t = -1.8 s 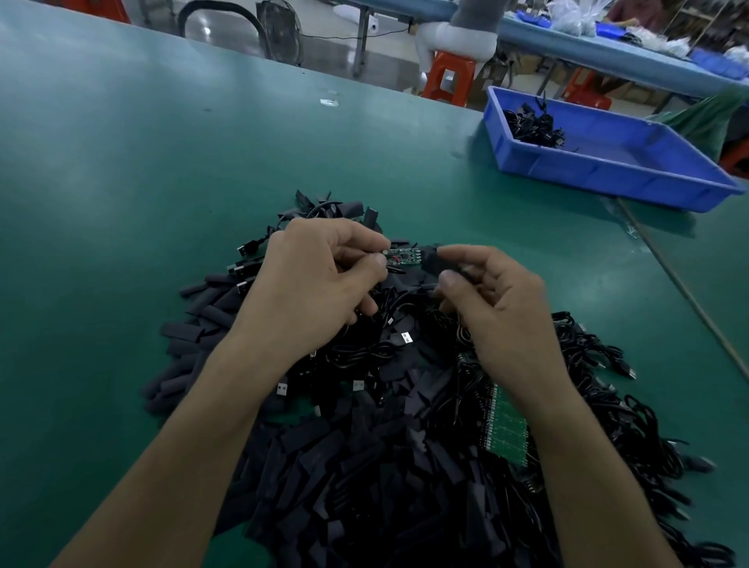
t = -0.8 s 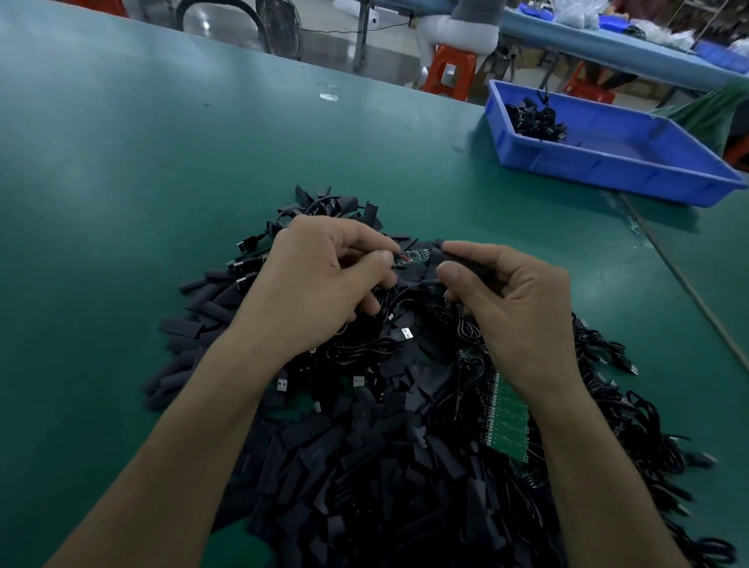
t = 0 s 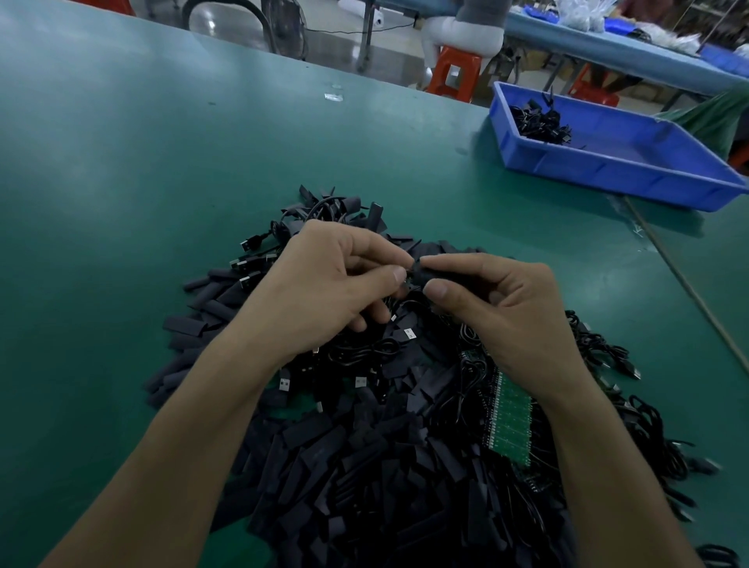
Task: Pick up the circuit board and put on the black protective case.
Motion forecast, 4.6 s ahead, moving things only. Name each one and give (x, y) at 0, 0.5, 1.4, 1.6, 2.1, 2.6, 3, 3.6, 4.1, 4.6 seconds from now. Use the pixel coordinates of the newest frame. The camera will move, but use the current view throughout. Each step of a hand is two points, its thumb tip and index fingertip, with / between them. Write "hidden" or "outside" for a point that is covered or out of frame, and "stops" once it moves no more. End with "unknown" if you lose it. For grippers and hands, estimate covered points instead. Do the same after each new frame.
small circuit board with black cable: (412, 279) (409, 278) (411, 286) (412, 288) (420, 272) (432, 264) (444, 196) hidden hidden hidden
black protective sleeve: (442, 278) (443, 282) (441, 286) (442, 286) (441, 255) (455, 246) (499, 189) hidden hidden hidden
green circuit board strip with cables: (510, 420) (510, 420) (510, 420) (510, 420) (510, 420) (510, 420) (510, 420) (536, 439) (546, 390) (561, 316)
left hand: (397, 275)/(410, 269) (401, 280)/(390, 299) (407, 290)/(396, 304) (405, 294)/(397, 307) (414, 277)/(414, 293) (427, 271)/(427, 280) (423, 231)/(428, 265) (379, 179)/(345, 166) (440, 213)/(433, 235) (462, 249)/(458, 226)
right hand: (431, 285)/(424, 257) (425, 283)/(425, 264) (425, 284)/(421, 268) (423, 285)/(417, 268) (445, 255)/(463, 232) (445, 247)/(473, 228) (520, 208)/(527, 185) (472, 350)/(491, 341) (516, 365)/(506, 333) (534, 304)/(519, 247)

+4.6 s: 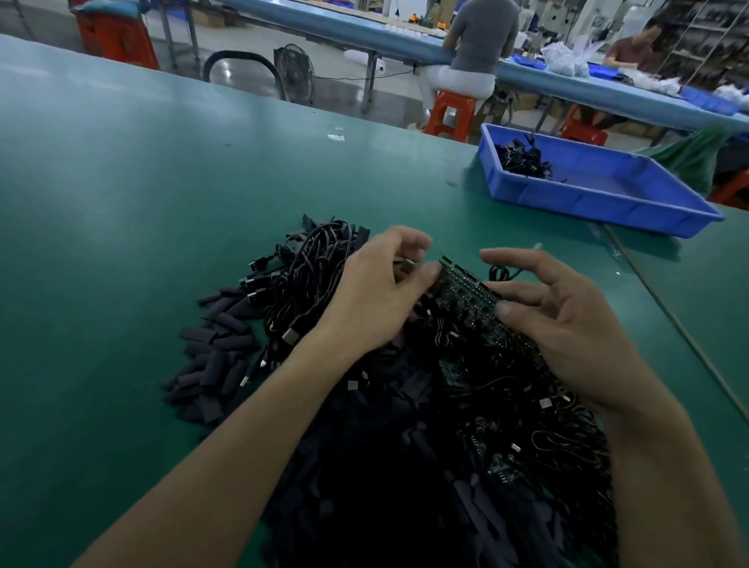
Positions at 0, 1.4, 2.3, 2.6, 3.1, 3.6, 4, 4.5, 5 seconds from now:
green circuit board strip with cables: (474, 299) (479, 344) hidden hidden hidden hidden hidden (444, 370) (444, 370)
small circuit board with black cable: hidden (448, 305) (413, 271) (390, 261) (395, 261) (396, 266) (403, 272) (402, 288) (400, 286)
black protective sleeve: hidden hidden hidden hidden hidden hidden (411, 340) (436, 302) (444, 301)
left hand: (434, 265)/(431, 246) (448, 300)/(447, 316) (407, 262)/(417, 285) (372, 262)/(406, 265) (387, 271)/(401, 258) (390, 280)/(381, 272) (395, 281)/(400, 273) (388, 286)/(399, 284) (386, 287)/(397, 282)
right hand: (496, 310)/(477, 261) (450, 311)/(450, 320) (437, 356)/(401, 348) (410, 377)/(413, 360) (402, 370)/(408, 362) (405, 371)/(378, 364) (391, 343)/(391, 343) (417, 309)/(419, 287) (430, 299)/(433, 281)

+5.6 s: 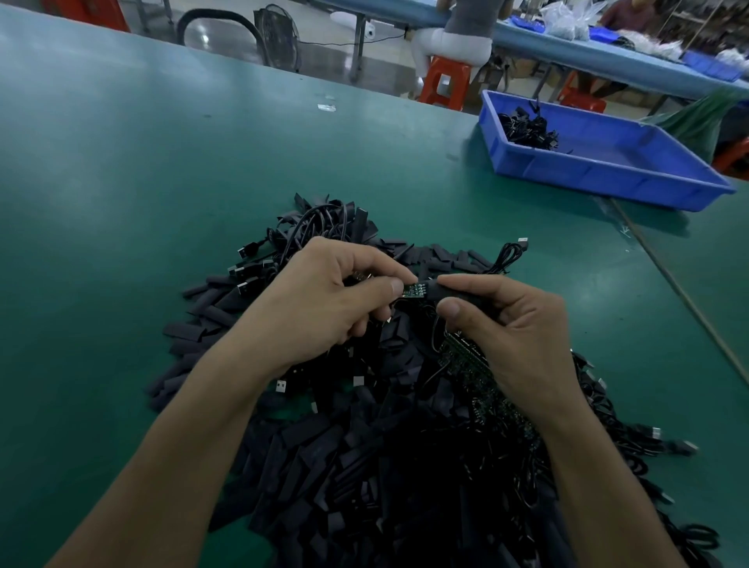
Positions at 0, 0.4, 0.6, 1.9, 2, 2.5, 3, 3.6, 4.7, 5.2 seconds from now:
small circuit board with black cable: (413, 289) (415, 296) (416, 299) (410, 305) (410, 303) (412, 307) (415, 302) (437, 308) (436, 300) (408, 270)
black protective sleeve: (454, 295) (453, 300) (453, 306) (443, 303) (444, 303) (443, 305) (441, 286) (453, 279) (451, 267) (428, 248)
left hand: (394, 281)/(414, 283) (398, 285)/(414, 289) (399, 282)/(415, 289) (401, 296)/(399, 301) (401, 297)/(399, 302) (404, 306)/(405, 298) (412, 304)/(402, 294) (439, 310)/(413, 290) (455, 301)/(415, 278) (430, 267)/(412, 251)
right hand: (442, 304)/(442, 277) (440, 305)/(441, 285) (438, 314)/(435, 288) (431, 313)/(434, 284) (433, 308)/(435, 285) (430, 310)/(429, 288) (448, 288)/(464, 261) (452, 285)/(457, 260) (456, 279)/(457, 241) (430, 286)/(439, 244)

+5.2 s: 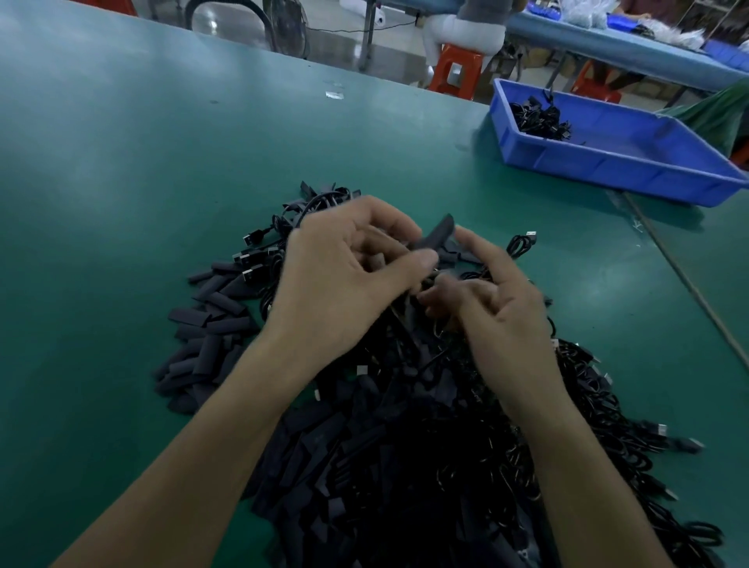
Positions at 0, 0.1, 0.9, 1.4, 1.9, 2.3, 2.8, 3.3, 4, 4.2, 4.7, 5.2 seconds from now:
green circuit board strip with cables: hidden hidden (512, 421) (514, 378) (508, 382) (517, 399) (502, 398) (499, 401) stops
small circuit board with black cable: (414, 258) (388, 226) hidden hidden hidden hidden hidden hidden hidden hidden hidden hidden
black protective sleeve: (435, 235) (405, 203) hidden hidden hidden hidden hidden hidden hidden hidden hidden hidden
small circuit board with black cable: hidden hidden hidden hidden (461, 322) (459, 288) (419, 188) (413, 235) (410, 258) (413, 258) (417, 262) (416, 267)
black protective sleeve: hidden hidden hidden hidden hidden hidden hidden hidden (439, 291) (455, 270) (463, 268) (454, 272)
left hand: (437, 256)/(420, 238) (401, 221)/(386, 210) (374, 168)/(370, 169) (464, 331)/(448, 330) (454, 318)/(452, 334) (459, 291)/(468, 314) (393, 167)/(428, 181) (405, 253)/(417, 235) (393, 260)/(411, 249) (388, 257)/(409, 249) (389, 256)/(416, 255) (390, 254)/(419, 259)
right hand: (437, 275)/(446, 232) (417, 322)/(433, 255) (431, 370)/(424, 310) (458, 354)/(477, 317) (454, 350)/(462, 332) (453, 363)/(470, 346) (479, 348)/(442, 325) (415, 359)/(423, 354) (445, 281)/(439, 260) (439, 279)/(447, 254) (449, 267)/(453, 255) (449, 273)/(444, 259)

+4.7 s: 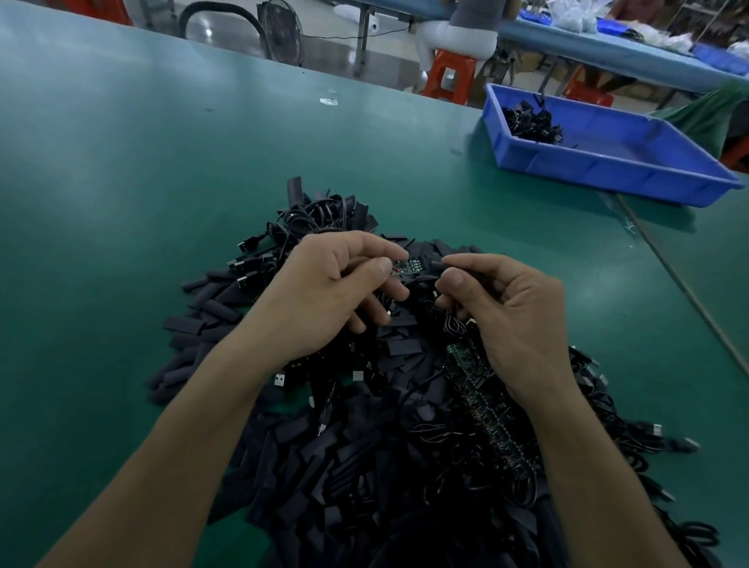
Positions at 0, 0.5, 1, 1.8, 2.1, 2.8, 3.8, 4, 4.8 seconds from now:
small circuit board with black cable: (408, 268) (408, 273) (407, 274) (405, 274) (414, 271) (417, 273) (416, 285) stops
black protective sleeve: (454, 273) (445, 278) (444, 281) (438, 280) (451, 277) (456, 282) (452, 287) (456, 288) (448, 288)
left hand: (381, 262)/(407, 261) (382, 261)/(410, 265) (381, 260)/(409, 263) (389, 261)/(416, 265) (408, 269)/(395, 279) (403, 261)/(402, 303) (409, 274)/(403, 316) (411, 275)/(402, 317) (409, 273)/(396, 314)
right hand: (440, 272)/(444, 260) (440, 278)/(435, 264) (432, 286)/(431, 265) (426, 290)/(429, 263) (434, 279)/(438, 261) (425, 288)/(440, 253) (426, 289)/(430, 268) stops

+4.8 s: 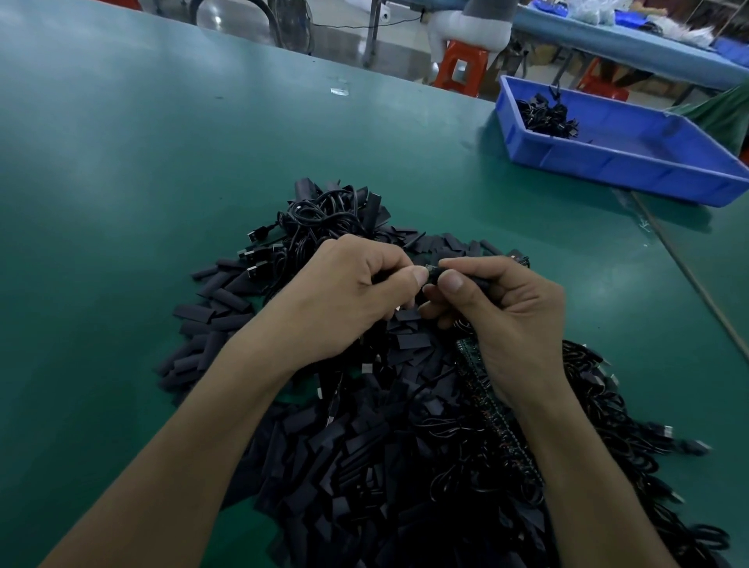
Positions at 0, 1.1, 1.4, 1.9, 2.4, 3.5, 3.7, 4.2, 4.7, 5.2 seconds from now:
green circuit board strip with cables: (495, 405) (495, 405) (495, 405) (495, 405) (495, 405) (495, 405) (495, 405) (495, 405) (490, 367) (510, 375)
small circuit board with black cable: (431, 274) (432, 268) (432, 271) (427, 274) (423, 264) (445, 257) (437, 259) (359, 135) hidden hidden
black protective sleeve: (465, 281) (468, 276) (468, 280) (461, 279) (447, 250) (486, 231) (469, 230) (378, 111) (347, 148) (317, 183)
left hand: (425, 265)/(410, 306) (423, 259)/(400, 309) (421, 264)/(401, 312) (419, 271)/(413, 313) (420, 257)/(420, 305) (429, 273)/(433, 278) (410, 251)/(421, 257) (349, 146)/(352, 148) (361, 161)/(358, 166) (482, 314)/(463, 315)
right hand: (444, 275)/(443, 262) (435, 277)/(445, 251) (440, 279)/(445, 258) (431, 279)/(433, 258) (461, 251)/(475, 235) (482, 234)/(500, 221) (467, 225)/(481, 212) (421, 397)/(422, 322) (436, 334)/(447, 305) (462, 344)/(475, 321)

